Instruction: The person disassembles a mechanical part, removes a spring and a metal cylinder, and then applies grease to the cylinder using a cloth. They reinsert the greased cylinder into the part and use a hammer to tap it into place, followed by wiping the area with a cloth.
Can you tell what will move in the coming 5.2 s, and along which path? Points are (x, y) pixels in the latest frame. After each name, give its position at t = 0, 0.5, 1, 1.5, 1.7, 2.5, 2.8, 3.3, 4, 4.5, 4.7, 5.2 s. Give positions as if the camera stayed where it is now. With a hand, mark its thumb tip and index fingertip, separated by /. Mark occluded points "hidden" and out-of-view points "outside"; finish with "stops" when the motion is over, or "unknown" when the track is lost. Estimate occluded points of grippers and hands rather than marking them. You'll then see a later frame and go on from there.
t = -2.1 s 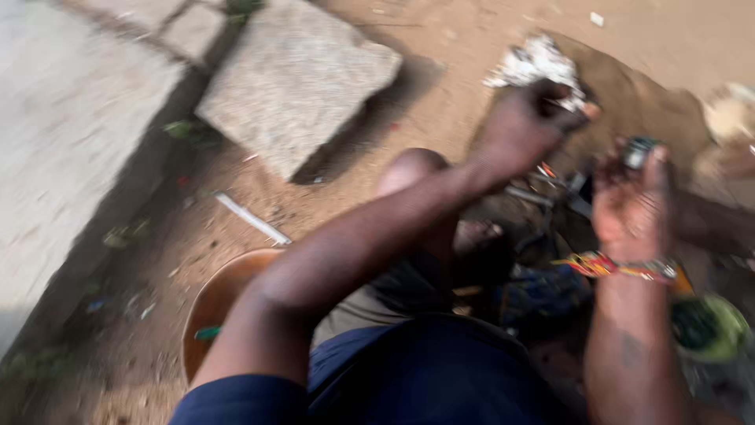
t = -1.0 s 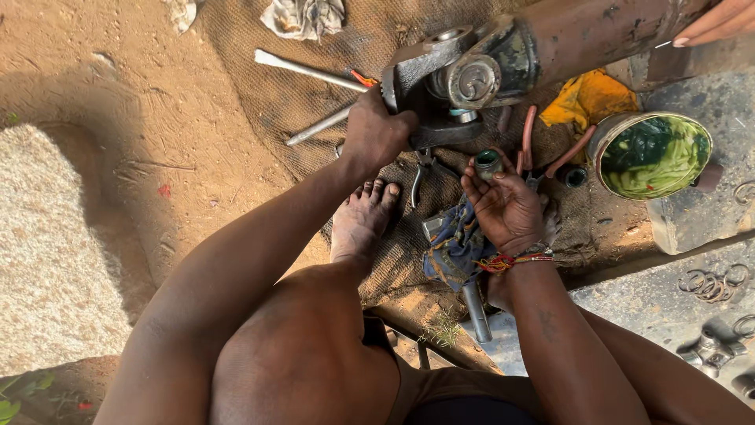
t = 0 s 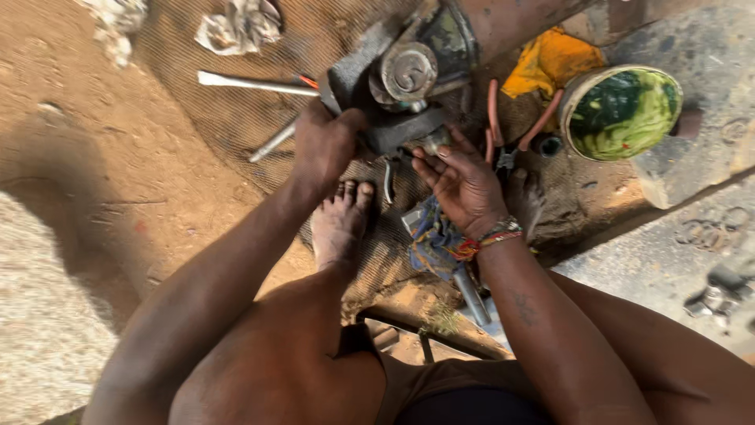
small metal bearing cup: (434, 141) (431, 138) (434, 138) (433, 140) (431, 137) (431, 133) (429, 133) (432, 130) stops
left hand: (360, 116)/(363, 121) (357, 120)/(357, 122) (362, 122)/(355, 128) (364, 122)/(350, 128) (360, 123)/(349, 124) (365, 123)/(341, 123) (360, 121)/(341, 119) (362, 116)/(342, 121) (366, 116)/(336, 114) stops
right hand: (445, 148)/(443, 118) (438, 145)/(442, 123) (440, 145)/(441, 128) (438, 144)/(435, 130) (437, 143)/(434, 128) (438, 138)/(438, 125) (439, 139)/(437, 126) (442, 136)/(438, 126) (426, 114)/(416, 107) (425, 108)/(411, 98) (430, 99)/(413, 94) (417, 100)/(414, 97)

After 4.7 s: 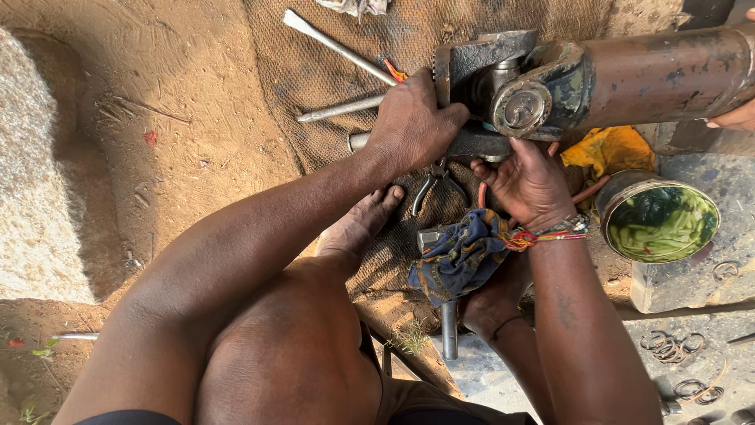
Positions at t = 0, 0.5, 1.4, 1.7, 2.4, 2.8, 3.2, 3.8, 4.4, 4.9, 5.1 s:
right hand: (515, 136)/(499, 124) (499, 131)/(494, 127) (527, 134)/(495, 128) (529, 138)/(495, 128) (521, 136)/(497, 126) (525, 135)/(506, 127) (515, 168)/(513, 160) (508, 167)/(503, 159) (507, 163)/(502, 156) (513, 157)/(501, 159) (506, 154)/(498, 154)

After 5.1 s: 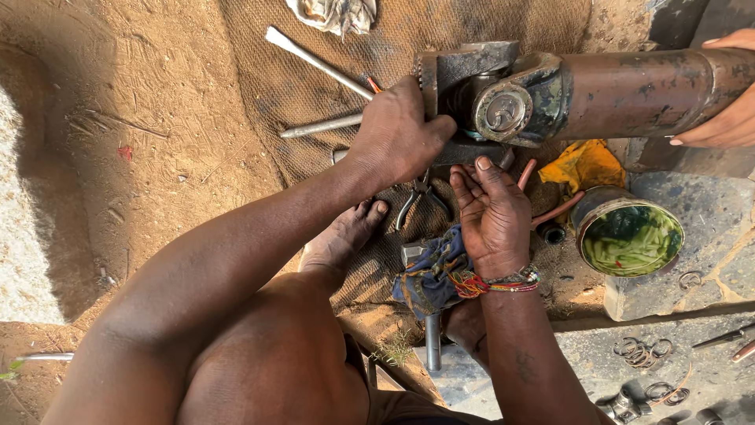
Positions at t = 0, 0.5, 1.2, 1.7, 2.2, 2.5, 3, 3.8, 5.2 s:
rusty drive shaft with universal joint: (559, 98) (565, 110) (572, 110) (565, 115) (562, 112) (562, 114) (558, 99) (556, 74) (552, 107)
left hand: (443, 123)/(415, 118) (454, 130)/(420, 116) (554, 130)/(502, 78) (552, 130)/(554, 41) (521, 31)/(492, 17) (446, 102)/(425, 110) (440, 106)/(417, 121) (444, 73)/(423, 51) (436, 129)/(415, 98)
right hand: (486, 164)/(479, 164) (465, 147)/(447, 145) (467, 147)/(453, 140) (452, 145)/(440, 149) (459, 147)/(454, 145) (459, 148)/(451, 142) (602, 125)/(495, 117) (560, 91)/(472, 91) (518, 145)/(492, 136)

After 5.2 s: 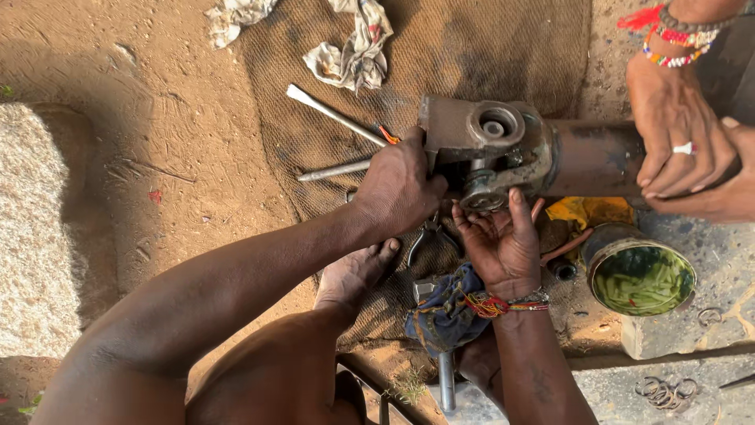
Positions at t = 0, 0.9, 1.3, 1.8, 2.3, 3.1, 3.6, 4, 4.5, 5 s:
rusty drive shaft with universal joint: (549, 156) (542, 146) (545, 150) (542, 150) (539, 138) (541, 137) (538, 143) (545, 145) (543, 136) (541, 136)
blue patterned cloth: (448, 312) (448, 312) (448, 312) (424, 327) (383, 317) stops
short flanged steel pin: (353, 196) (353, 196) (353, 196) (353, 196) (368, 204) (467, 214) (470, 236) (473, 226) (468, 243) (457, 260)
left hand: (436, 181)/(415, 153) (432, 140)/(419, 113) (489, 198)/(500, 66) (494, 178)/(494, 123) (488, 190)/(502, 74) (485, 177)/(482, 118) (488, 177)/(491, 96) (489, 179)/(485, 96) (489, 175)/(487, 97) (484, 169)/(488, 89)
right hand: (519, 191)/(495, 181) (512, 212)/(490, 213) (494, 219)/(478, 212) (423, 314)/(431, 319) (379, 186)/(363, 172) (444, 224)/(453, 243) (444, 237)/(454, 257) (445, 227)/(459, 248) (440, 238)/(449, 261) (434, 247)/(446, 270)

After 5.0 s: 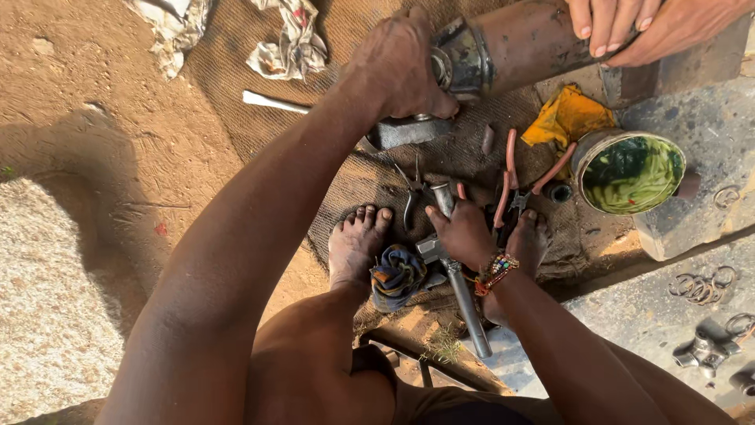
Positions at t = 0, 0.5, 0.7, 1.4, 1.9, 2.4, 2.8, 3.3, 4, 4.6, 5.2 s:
rusty drive shaft with universal joint: (484, 57) (484, 58) (485, 65) (484, 65) (488, 62) (480, 57) (478, 54) (479, 63) (476, 67) (477, 64) (469, 69)
short flanged steel pin: (446, 203) (443, 188) (437, 162) (431, 162) (430, 153) (477, 224) (453, 204) (434, 171) (440, 210) (431, 167) (506, 186)
left hand: (441, 107)/(420, 29) (442, 110)/(418, 39) (438, 108)/(418, 50) (437, 110)/(413, 39) (440, 113)/(415, 42) (436, 103)/(416, 32) (437, 106)/(430, 18) (434, 108)/(420, 35) (435, 108)/(413, 33) (438, 108)/(423, 31) (436, 95)/(417, 72)
right hand: (427, 201)/(446, 219) (421, 191)/(440, 215) (415, 172)/(436, 192) (414, 176)/(435, 197) (415, 184)/(425, 175) (465, 226)/(456, 216) (437, 215)/(439, 215) (422, 193)/(430, 206) (425, 210)/(433, 225) (420, 182)/(437, 199) (492, 224)/(505, 208)

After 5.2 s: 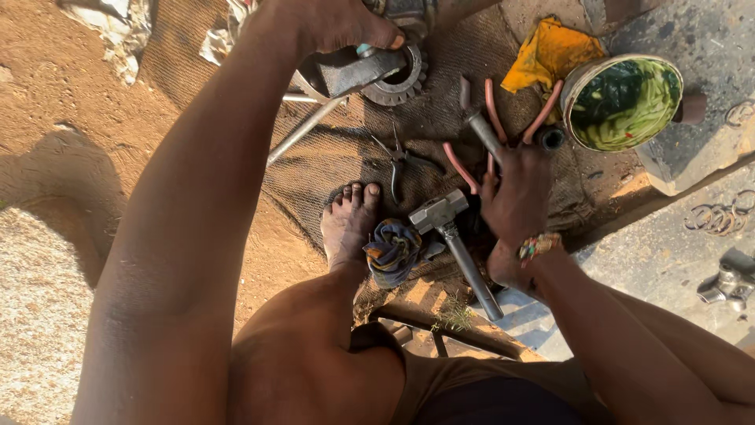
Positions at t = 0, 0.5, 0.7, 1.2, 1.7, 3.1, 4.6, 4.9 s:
rusty drive shaft with universal joint: (419, 12) (428, 6) (431, 4) outside outside (400, 33) (412, 40) (404, 34)
blue patterned cloth: (393, 251) (403, 251) (412, 237) (392, 231) stops
dark greasy rag: (439, 159) (439, 159) (439, 159) (439, 159) (444, 215) (373, 143) (355, 103) (346, 89)
right hand: (482, 180)/(493, 161) (415, 253)/(421, 248) (438, 240)/(449, 249) (480, 223)/(484, 225) (493, 177)/(486, 179) (333, 38)/outside (340, 78)/(334, 8) (339, 83)/(327, 3)

